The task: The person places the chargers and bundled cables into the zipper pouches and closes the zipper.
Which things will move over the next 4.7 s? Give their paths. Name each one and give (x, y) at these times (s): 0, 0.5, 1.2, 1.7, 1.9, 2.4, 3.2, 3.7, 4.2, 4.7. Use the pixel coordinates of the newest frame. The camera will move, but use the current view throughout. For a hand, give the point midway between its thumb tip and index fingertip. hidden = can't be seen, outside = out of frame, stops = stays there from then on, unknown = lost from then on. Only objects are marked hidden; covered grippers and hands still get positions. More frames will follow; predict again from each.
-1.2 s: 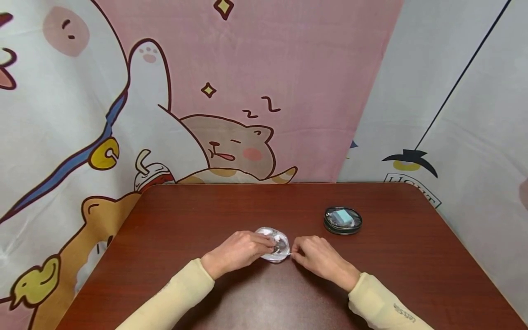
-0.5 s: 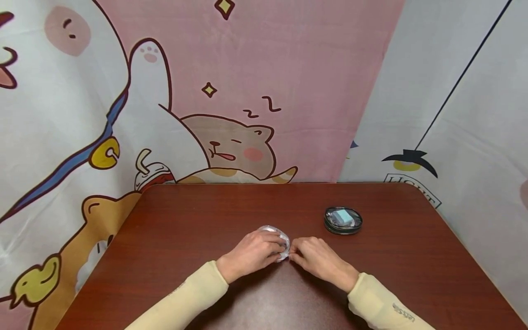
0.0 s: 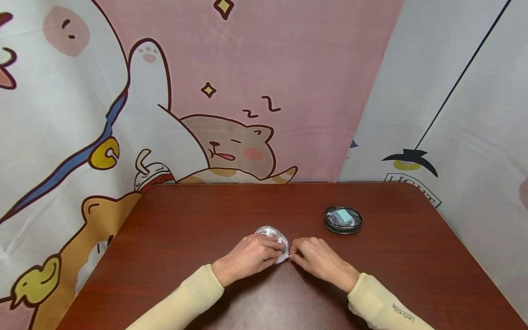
left hand: (285, 260) (283, 261) (279, 266) (276, 268) (274, 261) (282, 258) (279, 260) (285, 259) (275, 257) (279, 239)
right hand: (298, 258) (298, 257) (298, 256) (297, 257) (295, 258) (294, 258) (292, 254) (296, 251) (319, 242) (331, 239)

